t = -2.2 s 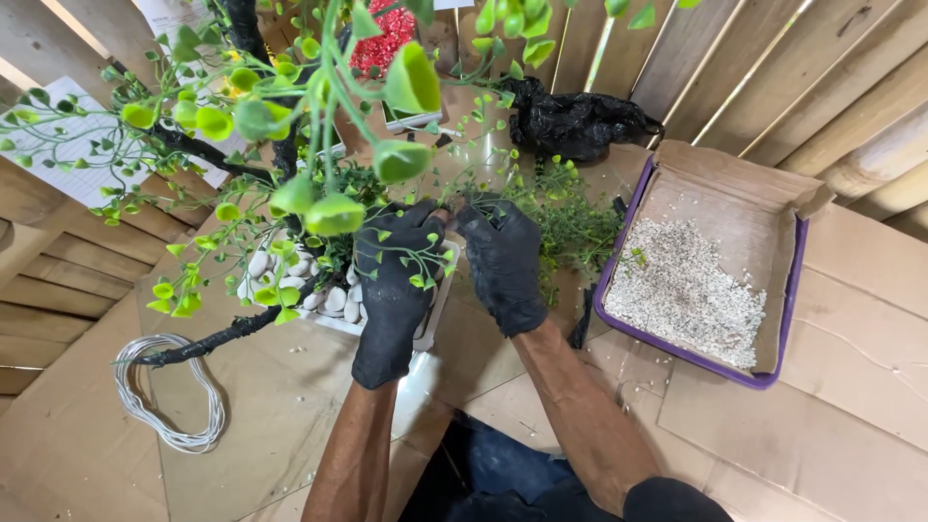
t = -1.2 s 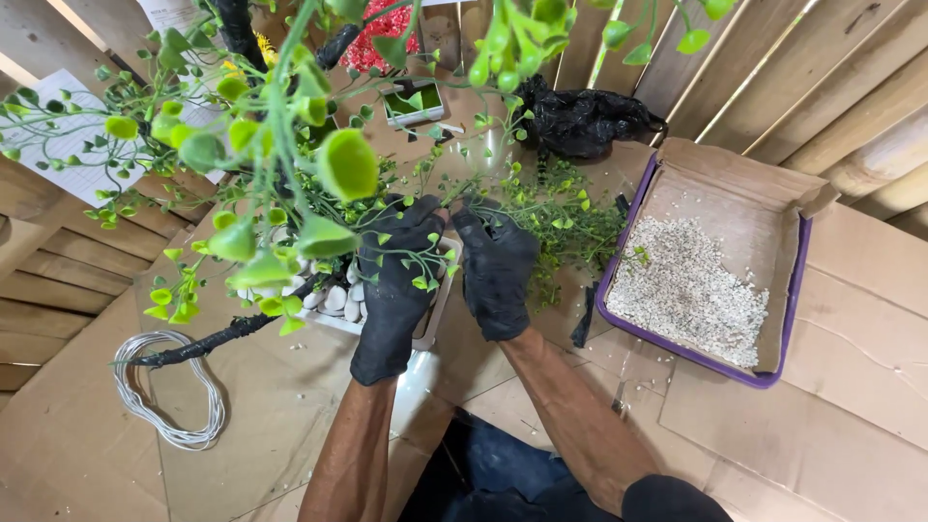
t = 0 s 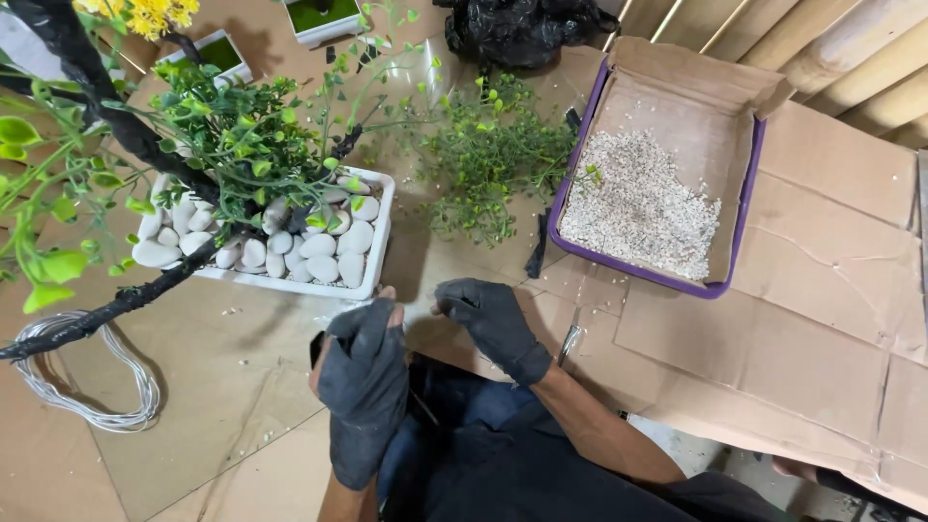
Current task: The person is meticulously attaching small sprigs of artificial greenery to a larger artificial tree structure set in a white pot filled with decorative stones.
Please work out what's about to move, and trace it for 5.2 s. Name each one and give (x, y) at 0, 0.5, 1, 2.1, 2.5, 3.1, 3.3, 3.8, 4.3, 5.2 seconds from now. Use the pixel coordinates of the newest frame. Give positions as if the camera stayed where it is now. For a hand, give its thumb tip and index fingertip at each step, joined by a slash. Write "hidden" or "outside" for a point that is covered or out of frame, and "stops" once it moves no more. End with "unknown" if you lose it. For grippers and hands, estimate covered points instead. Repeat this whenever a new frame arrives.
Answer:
tangled bunch of fine green sprigs: (490, 157) (490, 157) (465, 146) (535, 73) (552, 60) (486, 110) (498, 120) (491, 113) (453, 119) (407, 119)
left hand: (357, 323)/(377, 305) (455, 294)/(429, 311) (438, 257)/(450, 255) (408, 257)/(414, 230) (473, 253)/(445, 223) (459, 265)/(431, 230) (451, 269)/(430, 237) (466, 266)/(446, 240) (471, 261)/(437, 228) (430, 250)/(429, 230)
right hand: (439, 299)/(436, 293) (518, 192)/(522, 179) (518, 150)/(523, 137) (607, 106)/(607, 96) (596, 120)/(593, 120) (611, 102)/(611, 90) (652, 77)/(652, 60) (640, 108)/(640, 93) (501, 244)/(498, 236) (472, 198)/(455, 157)

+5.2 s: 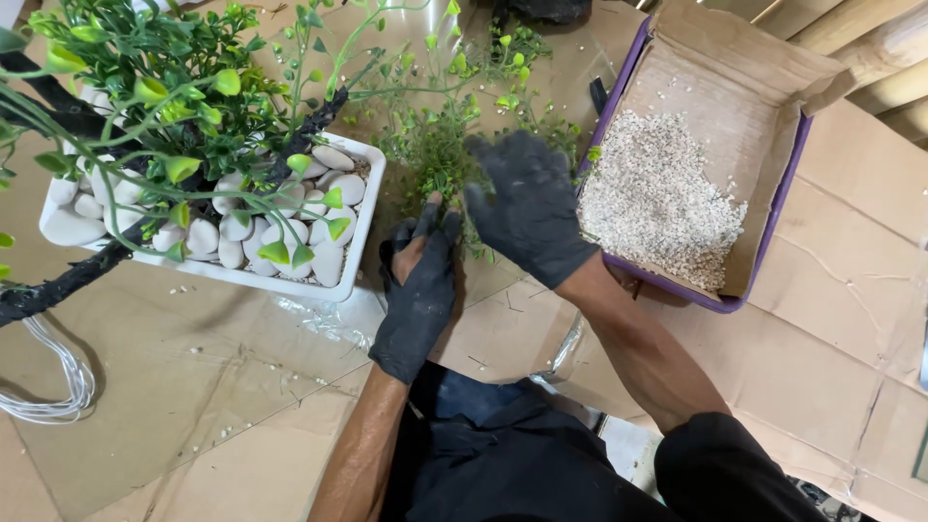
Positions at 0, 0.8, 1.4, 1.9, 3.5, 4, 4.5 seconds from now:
tangled bunch of fine green sprigs: (457, 145) (522, 128) (515, 168) (512, 166) (524, 150) (531, 133) (516, 151)
left hand: (427, 235)/(426, 212) (428, 249)/(425, 231) (421, 263)/(421, 237) (495, 253)/(472, 226) (451, 276)/(467, 260) (447, 297)/(437, 270) (395, 285)/(390, 271)
right hand: (482, 185)/(468, 135) (554, 121)/(542, 106) (529, 142)/(534, 137) (524, 146)/(531, 146) (565, 118)/(557, 110) (574, 127)/(578, 133) (542, 143)/(548, 123)

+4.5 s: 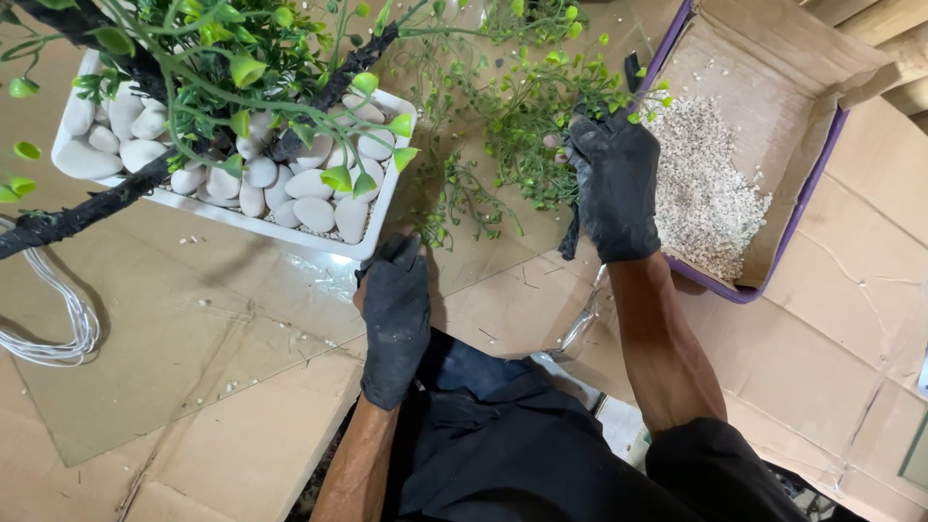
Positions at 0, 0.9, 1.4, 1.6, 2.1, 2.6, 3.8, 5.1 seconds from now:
tangled bunch of fine green sprigs: (544, 123) (495, 146) (464, 127) (459, 132) (488, 146) stops
left hand: (405, 255)/(401, 241) (441, 243)/(413, 224) (462, 250)/(437, 216) (457, 259)/(444, 242) (469, 238)/(431, 205) (460, 242)/(439, 197) (435, 246)/(414, 214) (410, 266)/(410, 239)
right hand: (573, 117)/(580, 97) (479, 242)/(477, 217) (459, 225)/(469, 180) (436, 234)/(446, 199) (482, 300)/(489, 256) (532, 250)/(542, 220) (590, 228)/(575, 251) outside

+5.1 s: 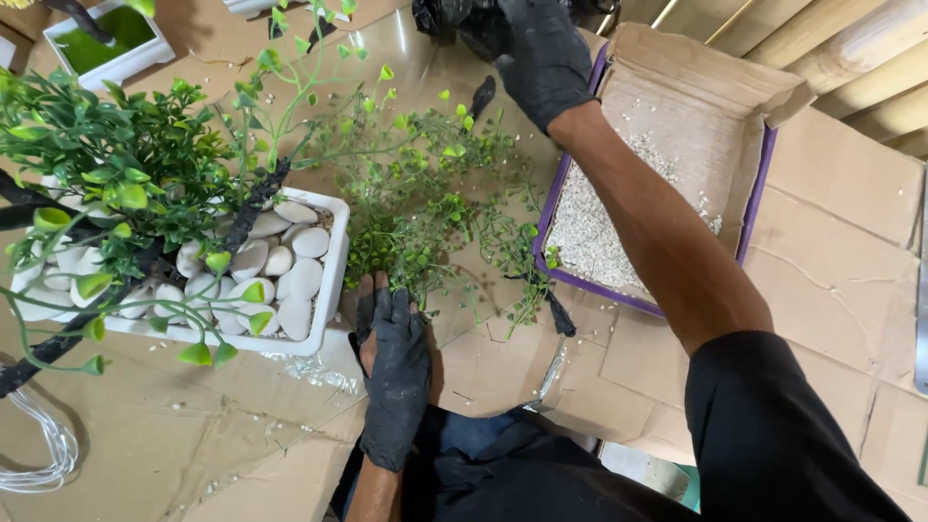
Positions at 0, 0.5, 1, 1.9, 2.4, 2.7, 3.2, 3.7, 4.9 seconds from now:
black plastic bag: (486, 22) (526, 22) (576, 21) stops
small bright green leafy sprig bunch: hidden hidden outside (488, 38) (604, 163) (545, 325) (469, 289) (466, 255) (425, 91)
left hand: (381, 329)/(381, 301) (379, 333)/(374, 305) (363, 330)/(365, 298) (369, 323)/(363, 289) (427, 344)/(415, 323) (479, 348)/(477, 324) (441, 340)/(441, 325) (417, 291)/(409, 272) (333, 207)/(322, 152)

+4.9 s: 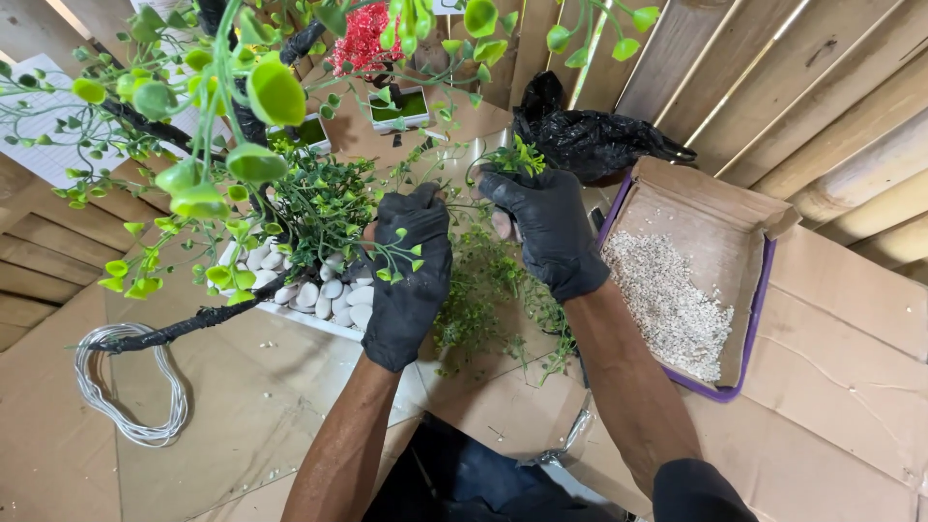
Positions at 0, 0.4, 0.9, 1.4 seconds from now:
small bright green leafy sprig bunch: (515, 161) (497, 158) (494, 159) (492, 165)
left hand: (436, 236)/(438, 200) (464, 230)/(434, 190) (457, 222)/(440, 191) (452, 232)/(430, 202)
right hand: (474, 182)/(475, 195) (464, 182)/(458, 199) (458, 188)/(455, 201) (456, 193)/(459, 211)

